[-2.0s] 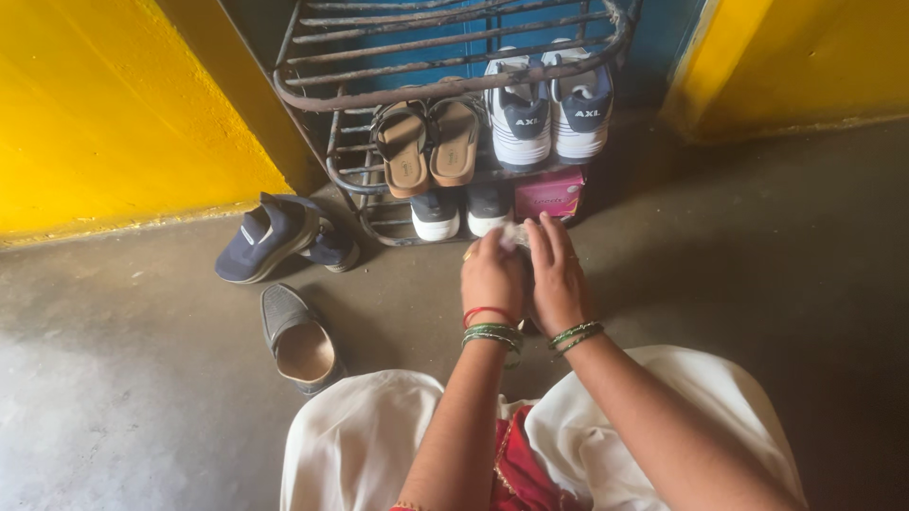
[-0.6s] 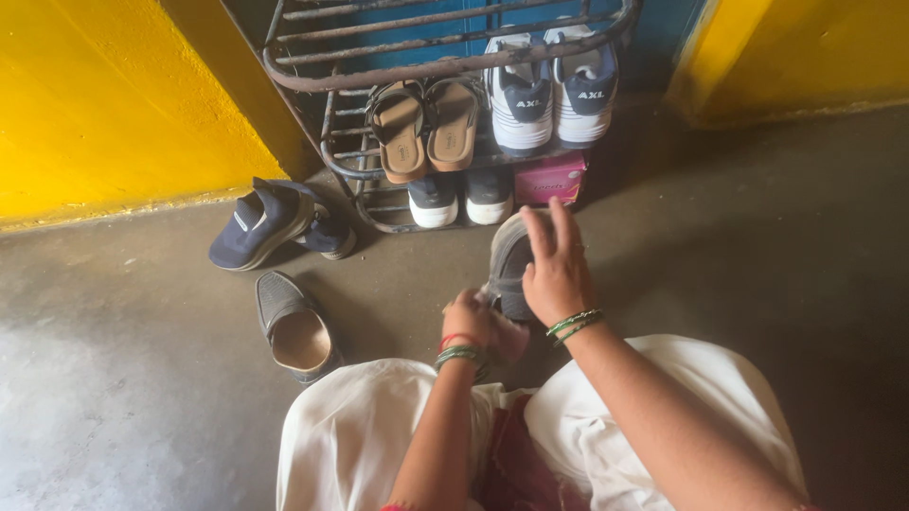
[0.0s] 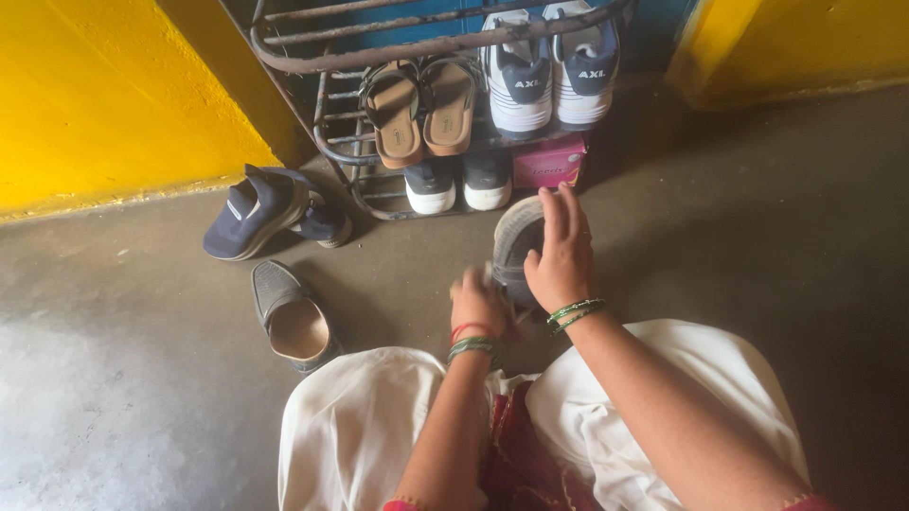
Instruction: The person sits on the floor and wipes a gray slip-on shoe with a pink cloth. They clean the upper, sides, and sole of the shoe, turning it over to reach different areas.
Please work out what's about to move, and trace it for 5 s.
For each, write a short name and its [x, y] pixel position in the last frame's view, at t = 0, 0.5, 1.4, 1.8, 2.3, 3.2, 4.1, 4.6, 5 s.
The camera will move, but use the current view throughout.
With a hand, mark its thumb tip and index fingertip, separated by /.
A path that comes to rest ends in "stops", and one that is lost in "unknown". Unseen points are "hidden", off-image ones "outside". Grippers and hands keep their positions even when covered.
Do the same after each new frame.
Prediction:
gray slip-on shoe: [520, 255] [527, 248] [512, 247] [523, 239] [529, 241] [517, 240] [525, 243] [515, 246] [514, 237]
pink cloth: [496, 288] [497, 232] [465, 252] [495, 244] [518, 201] [491, 256] [476, 197] [453, 269] [493, 220]
left hand: [493, 278]/[479, 268] [506, 254]/[496, 240] [470, 254]/[460, 246] [502, 252]/[496, 246] [530, 227]/[524, 196] [521, 279]/[515, 261] [498, 233]/[487, 203] [468, 271]/[458, 261] [519, 237]/[506, 225]
right hand: [536, 249]/[546, 190] [535, 252]/[549, 187] [537, 239]/[551, 182] [545, 246]/[548, 186] [553, 225]/[549, 174] [544, 225]/[542, 188] [540, 236]/[548, 184] [553, 234]/[556, 183] [537, 239]/[525, 195]

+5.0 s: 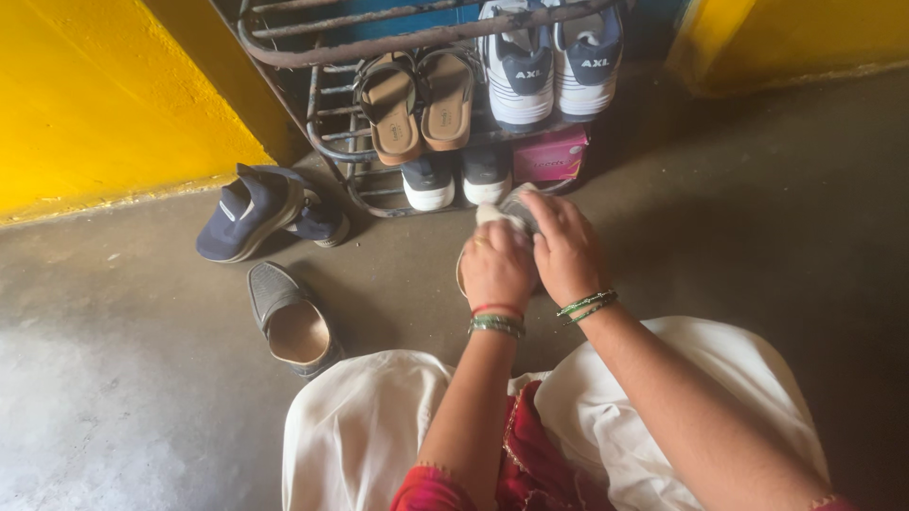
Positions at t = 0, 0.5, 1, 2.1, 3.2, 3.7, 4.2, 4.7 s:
gray slip-on shoe: [517, 234] [514, 234] [513, 239] [543, 260] [480, 285] [483, 282] stops
pink cloth: [494, 217] [505, 234] [485, 230] [477, 262] hidden [392, 336] [423, 265] [438, 284]
left hand: [521, 234]/[507, 222] [530, 258]/[518, 239] [510, 254]/[498, 233] [480, 259]/[470, 259] [429, 280]/[427, 272] [423, 295]/[420, 288] [439, 289]/[443, 270] [469, 292]/[476, 267]
right hand: [540, 236]/[528, 191] [546, 228]/[544, 177] [543, 232]/[534, 185] [581, 236]/[591, 206] [506, 302]/[494, 263] stops

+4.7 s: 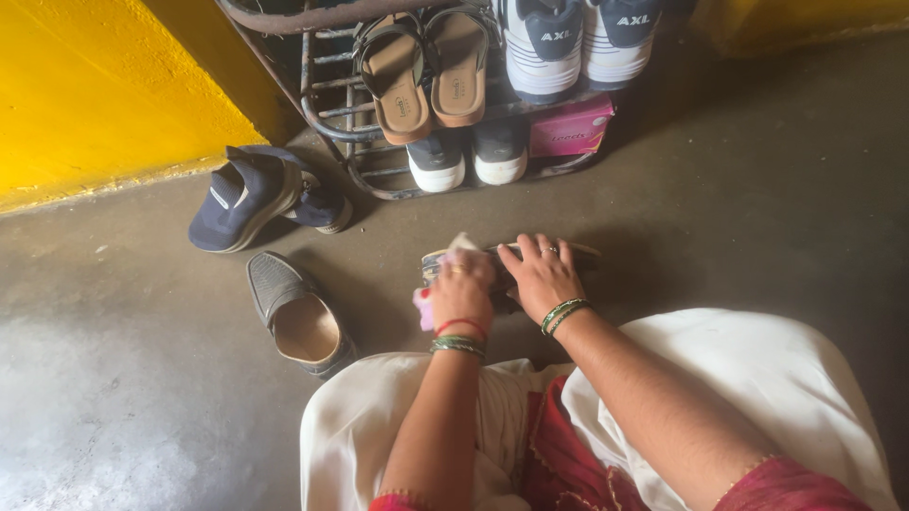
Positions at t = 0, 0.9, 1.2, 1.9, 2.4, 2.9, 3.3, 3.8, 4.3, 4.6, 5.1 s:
gray slip-on shoe: [500, 273] [494, 268] [500, 266] [553, 203] [593, 199] [558, 208] [570, 205] [574, 221] [583, 223] [575, 223] [585, 213]
pink cloth: [445, 274] [455, 312] [454, 293] [551, 205] [570, 143] [531, 263] [531, 196] [537, 159] [544, 139] [515, 268] [549, 181]
left hand: [479, 282]/[485, 254] [428, 273]/[423, 273] [450, 262]/[425, 256] [562, 254]/[564, 216] [622, 188]/[601, 150] [510, 185]/[502, 189] [551, 218]/[539, 179] [554, 207]/[541, 171] [554, 193]/[549, 149] [513, 264]/[520, 251] [572, 242]/[560, 179]
right hand: [515, 289]/[501, 246] [502, 296]/[505, 245] [512, 291]/[524, 253] [546, 225]/[582, 168] [565, 197]/[584, 166] [589, 217]/[579, 169] [583, 208]/[594, 167] [581, 195]/[574, 165] [592, 198]/[587, 162] [613, 193]/[605, 147] [609, 196]/[603, 158]

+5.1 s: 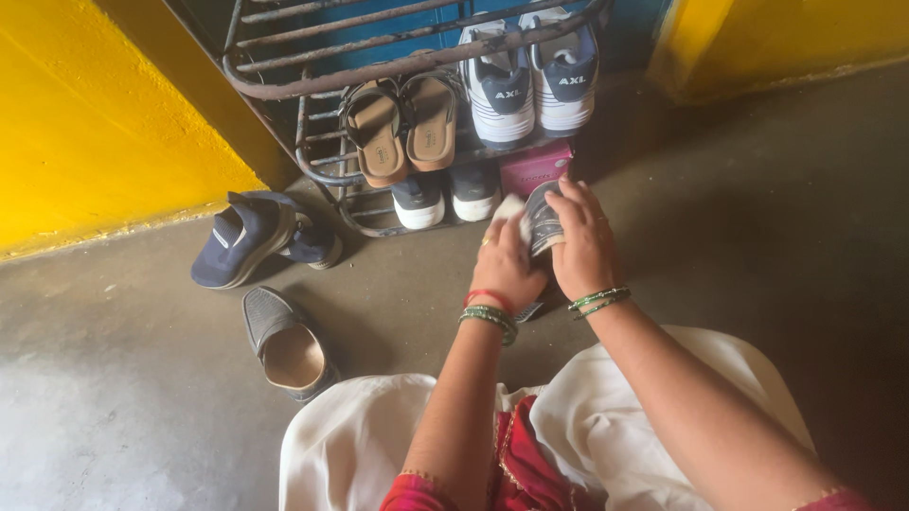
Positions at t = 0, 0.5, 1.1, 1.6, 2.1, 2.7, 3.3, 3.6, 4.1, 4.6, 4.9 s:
gray slip-on shoe: [541, 241] [463, 264] [460, 305] [467, 302] [463, 300] [463, 301] [460, 306] [467, 281] [498, 287] [505, 256] [520, 251]
pink cloth: [511, 214] [421, 233] [397, 274] [426, 265] [447, 273] [445, 275] [425, 334] [399, 268] [475, 200] [489, 296] [480, 217]
left hand: [533, 267]/[521, 213] [449, 264]/[448, 240] [421, 314]/[417, 284] [453, 311]/[451, 278] [462, 309]/[467, 275] [457, 307]/[458, 278] [413, 315]/[395, 304] [415, 275]/[401, 253] [492, 248]/[496, 224] [475, 245]/[458, 215] [506, 248]/[485, 210]
right hand: [561, 227]/[553, 194] [521, 263]/[514, 227] [502, 309]/[492, 276] [494, 309]/[477, 277] [490, 315]/[479, 283] [497, 312]/[482, 277] [506, 307]/[483, 268] [514, 294]/[502, 243] [497, 261]/[508, 197] [513, 249]/[524, 198] [534, 243]/[535, 187]

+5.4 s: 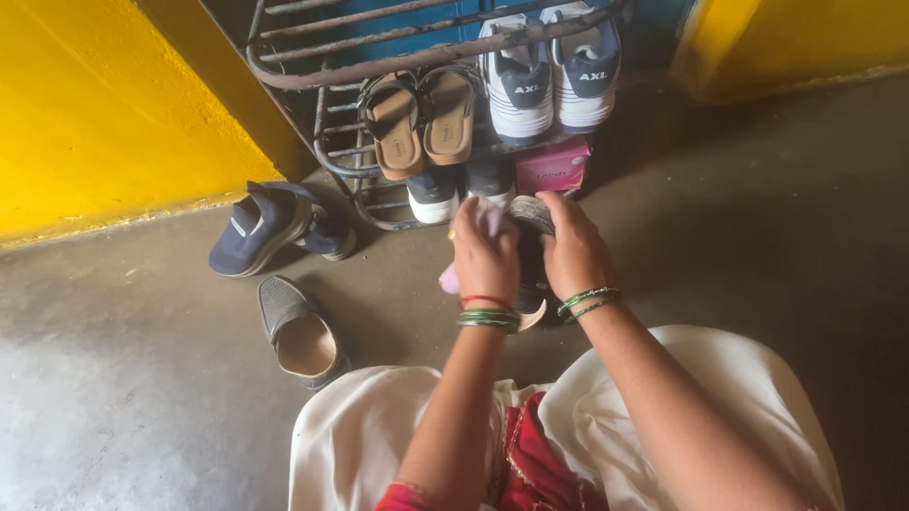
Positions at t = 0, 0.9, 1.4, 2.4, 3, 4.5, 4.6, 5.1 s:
gray slip-on shoe: [530, 260] [530, 263] [533, 265] [520, 274] [483, 310] [482, 292] [484, 289] [478, 272]
pink cloth: [484, 227] [494, 247] [507, 225] [475, 286] [421, 314] [399, 294] [400, 297] [470, 352]
left hand: [502, 224]/[467, 201] [497, 262]/[497, 234] [499, 242]/[499, 204] [474, 295]/[468, 272] [466, 315]/[463, 295] [442, 304]/[435, 298] [442, 300]/[437, 299] [465, 300]/[465, 315]
right hand: [544, 238]/[543, 194] [550, 237]/[550, 197] [541, 228]/[529, 192] [548, 245]/[554, 219] [513, 298]/[506, 277] [504, 303]/[514, 256] [507, 298]/[520, 253] [497, 298]/[509, 267]

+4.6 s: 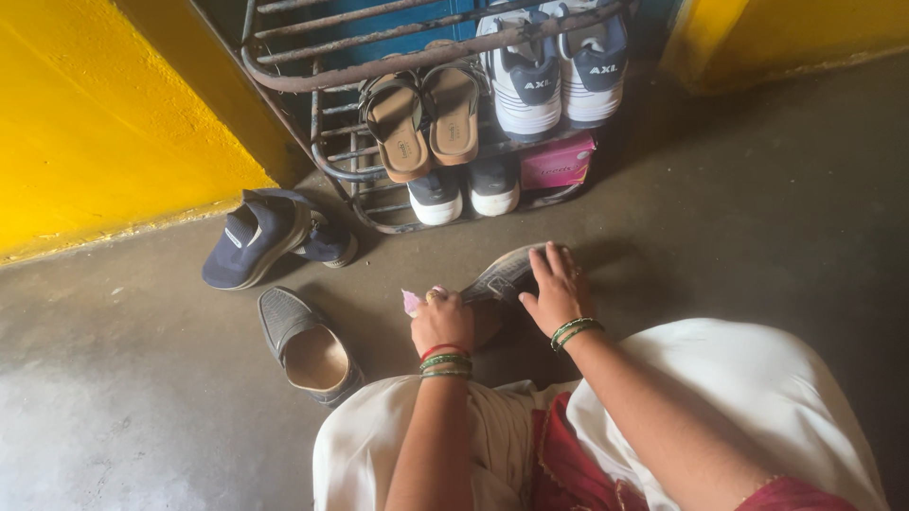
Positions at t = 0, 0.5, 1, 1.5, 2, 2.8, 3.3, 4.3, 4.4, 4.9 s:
gray slip-on shoe: [498, 288] [490, 271] [492, 286] [495, 283] [494, 284] [494, 280] [495, 278] [480, 279] [489, 288] [487, 284]
pink cloth: [413, 301] [487, 353] [491, 261] [537, 280] [527, 269] [469, 267] [462, 280] [426, 269] [441, 262] [422, 249]
left hand: [456, 302]/[451, 301] [480, 300]/[478, 315] [456, 273]/[470, 254] [494, 308]/[471, 273] [492, 308]/[469, 272] [492, 283]/[464, 255] [476, 292]/[466, 283] [441, 285]/[431, 278] [459, 281]/[451, 274] [451, 270]/[441, 258]
right hand: [523, 296]/[534, 249] [511, 296]/[521, 264] [501, 279]/[499, 249] [540, 285]/[535, 274] [535, 284]/[534, 271] [501, 269]/[492, 281] [498, 320]/[490, 309] [494, 329]/[496, 323] [505, 325]/[504, 327] [511, 279]/[517, 251]

